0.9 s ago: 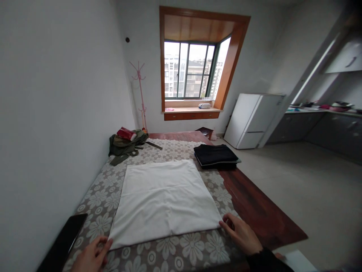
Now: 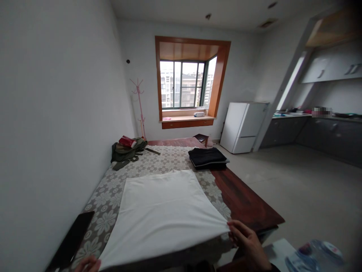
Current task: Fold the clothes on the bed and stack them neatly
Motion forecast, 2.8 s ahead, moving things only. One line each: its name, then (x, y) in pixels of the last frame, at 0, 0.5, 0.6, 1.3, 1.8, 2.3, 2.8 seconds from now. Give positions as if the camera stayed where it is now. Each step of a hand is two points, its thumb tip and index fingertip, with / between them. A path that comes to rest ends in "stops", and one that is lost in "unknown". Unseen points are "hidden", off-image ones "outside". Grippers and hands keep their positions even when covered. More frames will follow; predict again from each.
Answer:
white garment: (162, 212) (163, 201) (162, 198) (161, 200) (160, 188) stops
right hand: (231, 227)/(229, 225) (217, 189)/(216, 193) (210, 177)/(210, 182) (200, 188)/(202, 190) (196, 166)/(196, 167) (189, 174)/(187, 171) (164, 186)/(164, 177)

